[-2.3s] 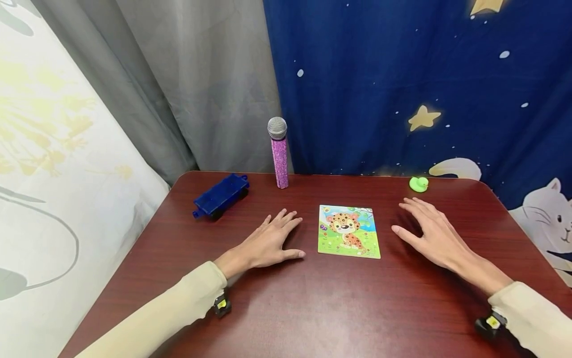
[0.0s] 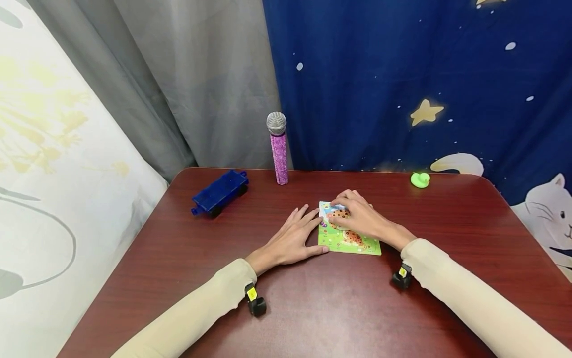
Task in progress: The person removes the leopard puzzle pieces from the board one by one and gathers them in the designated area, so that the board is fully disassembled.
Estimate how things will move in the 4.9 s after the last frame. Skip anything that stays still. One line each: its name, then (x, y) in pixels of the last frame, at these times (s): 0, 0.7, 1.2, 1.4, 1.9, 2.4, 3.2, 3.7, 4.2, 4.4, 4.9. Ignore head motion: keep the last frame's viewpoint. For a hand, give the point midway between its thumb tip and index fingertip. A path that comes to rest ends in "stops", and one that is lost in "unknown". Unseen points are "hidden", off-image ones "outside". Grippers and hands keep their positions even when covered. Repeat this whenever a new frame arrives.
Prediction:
puzzle piece with sky and leopard ear: (328, 210) (328, 209) (329, 210) (329, 209) (329, 209) (328, 210) (331, 210) (334, 209) (348, 206) (355, 206) (373, 208)
right hand: (324, 213) (318, 212) (319, 211) (320, 211) (320, 211) (323, 206) (327, 206) (332, 203) (346, 201) (352, 201) (371, 204)

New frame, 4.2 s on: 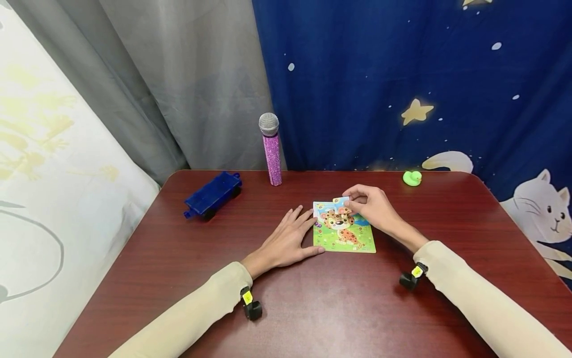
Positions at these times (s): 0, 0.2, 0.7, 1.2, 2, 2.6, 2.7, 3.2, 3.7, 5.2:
puzzle piece with sky and leopard ear: (341, 206) (348, 206) (366, 208) (380, 211) (385, 213) (385, 214) (384, 214) (384, 216) (385, 215) hidden
right hand: (339, 201) (346, 201) (365, 203) (378, 206) (384, 209) (383, 209) (383, 210) (383, 211) (382, 209) (343, 209)

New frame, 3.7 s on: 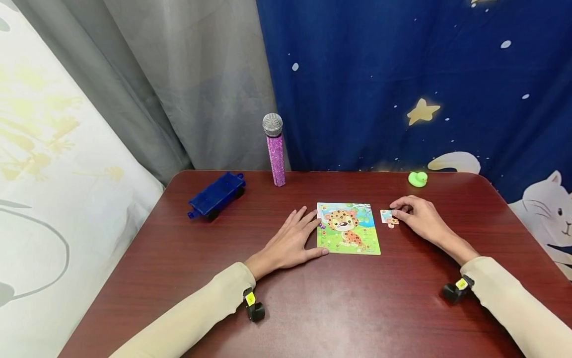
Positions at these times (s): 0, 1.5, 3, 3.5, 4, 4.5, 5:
right hand: (387, 210) (347, 210) (337, 215) (336, 215) (337, 213) (341, 209) (341, 209)

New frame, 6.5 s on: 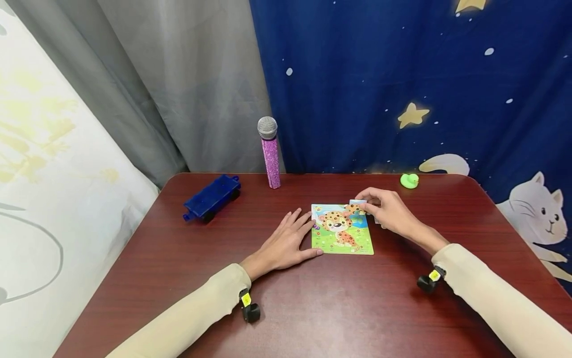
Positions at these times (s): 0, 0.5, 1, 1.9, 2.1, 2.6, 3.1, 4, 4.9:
puzzle piece with spotted leopard forehead: (357, 208) (375, 206) (394, 209) (405, 218) (404, 219) (402, 219) (401, 219) (401, 220) hidden
right hand: (354, 203) (372, 202) (393, 205) (403, 214) (402, 215) (401, 214) (399, 215) (398, 212) (369, 214)

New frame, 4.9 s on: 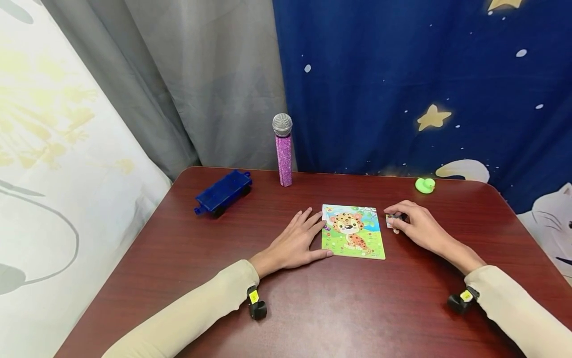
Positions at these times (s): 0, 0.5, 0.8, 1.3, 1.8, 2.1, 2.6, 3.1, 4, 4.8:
green and blue corner puzzle piece: (368, 216) (368, 216) (368, 216) (368, 216) (369, 215) (369, 214) (370, 212) (385, 209) (419, 213) (442, 226)
right hand: (381, 217) (368, 216) (363, 217) (361, 221) (361, 221) (363, 218) (368, 208) (384, 205) (421, 209) (444, 220)

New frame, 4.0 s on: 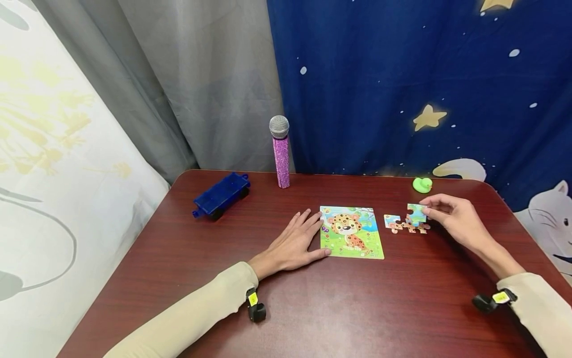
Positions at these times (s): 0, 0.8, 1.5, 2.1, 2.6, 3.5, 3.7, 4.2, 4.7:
green and blue corner puzzle piece: (416, 213) (440, 225) (440, 227) (439, 227) (438, 227) hidden hidden (438, 227) (438, 227)
right hand: (419, 208) (441, 219) (439, 221) (438, 221) (437, 221) (397, 217) (385, 219) (361, 220) (339, 227)

